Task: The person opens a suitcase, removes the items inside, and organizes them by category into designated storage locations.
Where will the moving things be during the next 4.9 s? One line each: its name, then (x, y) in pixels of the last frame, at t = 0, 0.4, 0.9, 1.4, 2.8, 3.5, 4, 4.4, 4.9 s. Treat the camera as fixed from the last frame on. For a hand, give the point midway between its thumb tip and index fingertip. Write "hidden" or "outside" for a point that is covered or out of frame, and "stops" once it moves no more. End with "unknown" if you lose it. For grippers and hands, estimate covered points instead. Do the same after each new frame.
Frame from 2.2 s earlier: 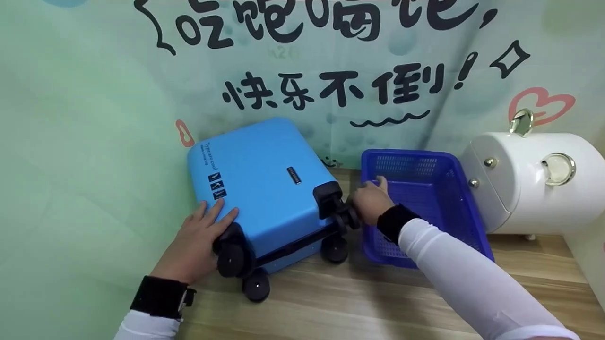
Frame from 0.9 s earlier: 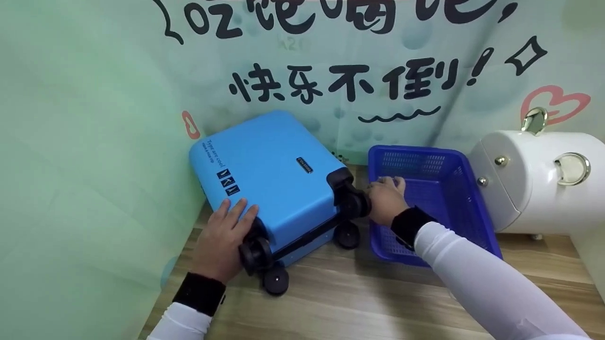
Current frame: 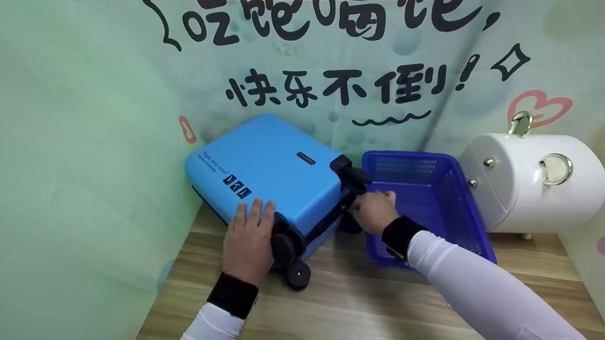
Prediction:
blue hard-shell suitcase: (270, 184) (272, 186) (270, 186) (266, 186) (258, 191) stops
left hand: (267, 213) (276, 217) (259, 210) (264, 210) (277, 212) (247, 205) (223, 200) stops
right hand: (348, 205) (349, 209) (347, 209) (344, 210) (336, 210) (339, 212) stops

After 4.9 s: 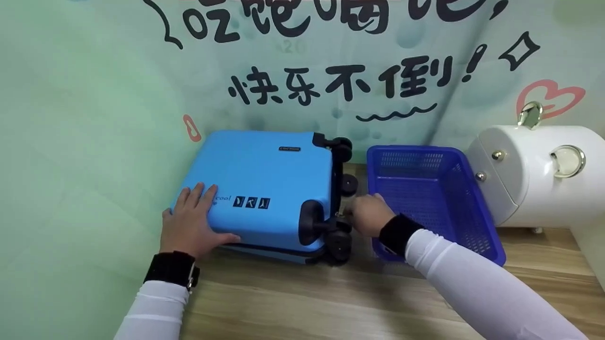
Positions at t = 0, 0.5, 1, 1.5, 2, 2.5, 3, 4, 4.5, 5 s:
blue hard-shell suitcase: (261, 194) (261, 194) (263, 192) (265, 191) (268, 189) (268, 188) stops
right hand: (347, 213) (355, 221) (360, 226) (355, 229) (357, 226) (356, 224) (352, 230) (324, 238) (335, 218) (358, 188)

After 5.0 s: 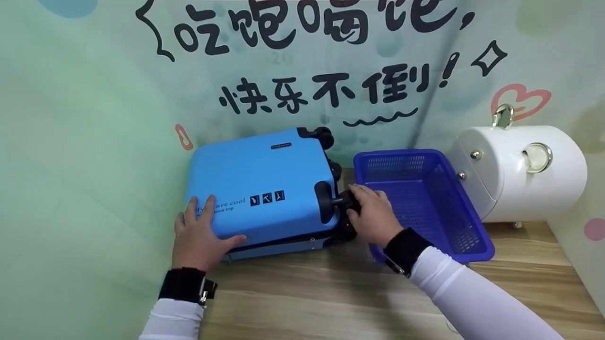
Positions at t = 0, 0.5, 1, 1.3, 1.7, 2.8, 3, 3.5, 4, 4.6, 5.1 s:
blue hard-shell suitcase: (264, 191) (263, 191) (259, 190) (251, 190) (251, 190) (257, 190) (257, 190) (259, 194) (261, 195) stops
left hand: (227, 208) (235, 207) (220, 199) (276, 208) (319, 226) (268, 238) (266, 220) (246, 218) (246, 217) (330, 202) (329, 210)
right hand: (346, 190) (347, 194) (333, 208) (318, 219) (336, 212) (410, 185) (408, 187) (409, 187) (407, 188) (411, 190) (414, 188)

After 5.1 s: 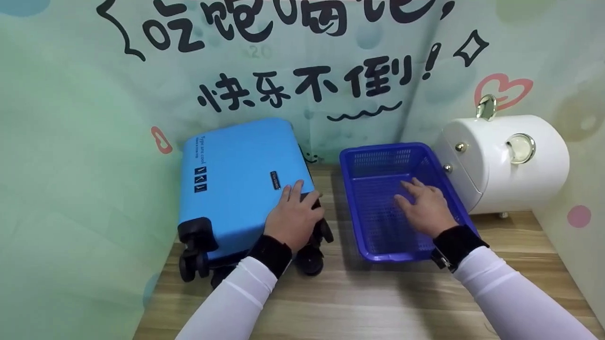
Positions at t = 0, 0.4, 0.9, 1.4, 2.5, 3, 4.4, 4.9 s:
blue hard-shell suitcase: (246, 195) (247, 193) (247, 193) (245, 191) (233, 182) (222, 183) hidden (200, 174)
left hand: (312, 207) (304, 222) (298, 228) (293, 229) (252, 185) (191, 160) unknown

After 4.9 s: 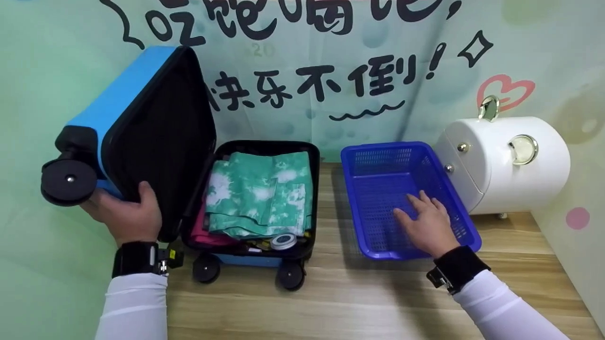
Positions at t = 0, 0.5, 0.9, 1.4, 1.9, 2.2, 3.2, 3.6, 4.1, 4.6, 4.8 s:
blue hard-shell suitcase: (200, 175) (197, 175) (196, 174) (194, 174) (187, 175) stops
left hand: (114, 170) (112, 191) (118, 202) (140, 208) (207, 185) (222, 187) (227, 188) (232, 187) (233, 188) (227, 183) (225, 180)
right hand: (401, 196) (399, 197) (399, 197) (400, 198) (402, 198) (400, 196) (326, 191) (293, 187) (290, 186) (286, 191) (284, 187)

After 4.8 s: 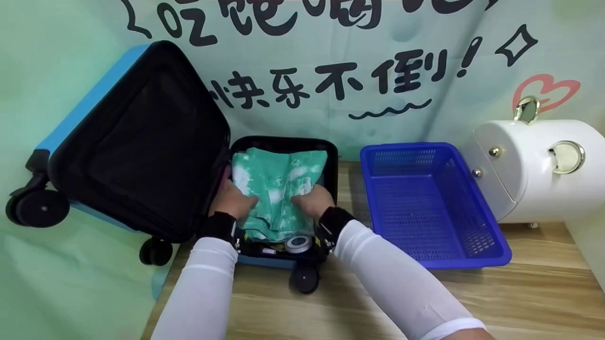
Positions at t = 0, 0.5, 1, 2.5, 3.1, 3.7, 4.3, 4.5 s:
green and white tie-dye garment: (278, 193) (278, 191) (298, 171) (423, 199) (409, 201) (408, 204) stops
left hand: (240, 179) (237, 179) (256, 162) (385, 181) (374, 176) (381, 189) (382, 196) (378, 194)
right hand: (300, 187) (303, 183) (327, 166) (449, 195) (442, 188) (432, 195) (429, 212) (427, 214)

